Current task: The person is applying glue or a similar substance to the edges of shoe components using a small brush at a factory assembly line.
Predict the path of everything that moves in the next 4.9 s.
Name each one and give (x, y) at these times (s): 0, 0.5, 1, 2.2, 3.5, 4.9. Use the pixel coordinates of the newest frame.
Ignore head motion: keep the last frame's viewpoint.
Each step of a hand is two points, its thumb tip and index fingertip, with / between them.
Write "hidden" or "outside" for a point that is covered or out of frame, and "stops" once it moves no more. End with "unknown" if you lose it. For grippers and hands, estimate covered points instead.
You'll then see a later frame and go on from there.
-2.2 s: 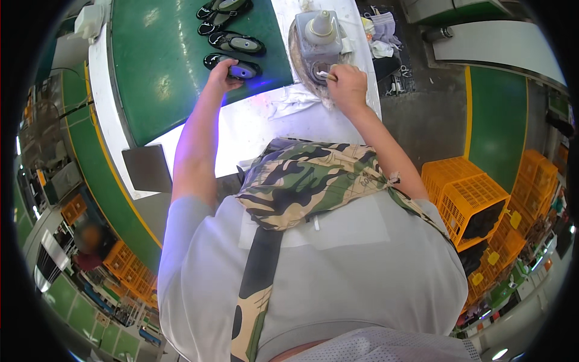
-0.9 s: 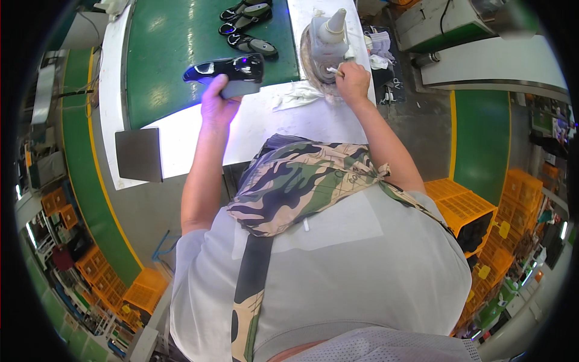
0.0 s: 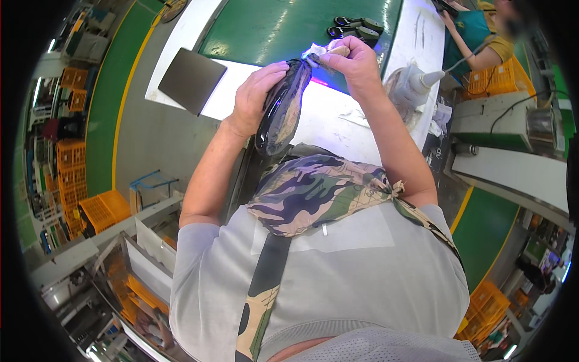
black patent wedge shoe: (283, 107) (257, 95) (242, 111) (215, 138) (186, 162) hidden
small glue brush with cloth tip: (324, 54) (269, 63) (231, 57) (222, 124) (221, 124) (313, 83)
left hand: (288, 93)/(284, 72) (260, 105)/(253, 77) (245, 141)/(244, 114) (213, 148)/(219, 132) (199, 161)/(189, 154) (224, 121)/(220, 117)
right hand: (324, 57)/(332, 50) (270, 65)/(277, 55) (232, 60)/(239, 52) (227, 124)/(229, 114) (220, 124)/(222, 116) (309, 82)/(316, 79)

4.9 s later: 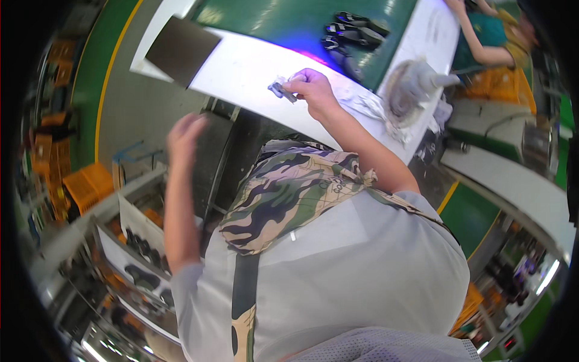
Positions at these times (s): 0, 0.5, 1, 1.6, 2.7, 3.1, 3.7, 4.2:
black patent wedge shoe: (342, 56) (320, 55) (316, 7) (274, 74) (254, 72) (255, 81) (241, 82) (232, 77)
small glue brush with cloth tip: (283, 89) (407, 129) (400, 90) (340, 23) (265, 17) (263, 12) (249, 34) (251, 66)
left hand: (192, 126)/(190, 118) (345, 48)/(336, 55) (325, 12)/(332, 6) (283, 56)/(282, 33) (242, 108)/(248, 73) (243, 117)/(250, 75) (227, 83)/(245, 62) (212, 73)/(226, 63)
right hand: (279, 88)/(287, 84) (410, 128)/(414, 128) (402, 91)/(407, 92) (341, 26)/(351, 23) (265, 18)/(276, 8) (267, 10)/(276, 3) (252, 36)/(265, 26) (257, 70)/(268, 57)

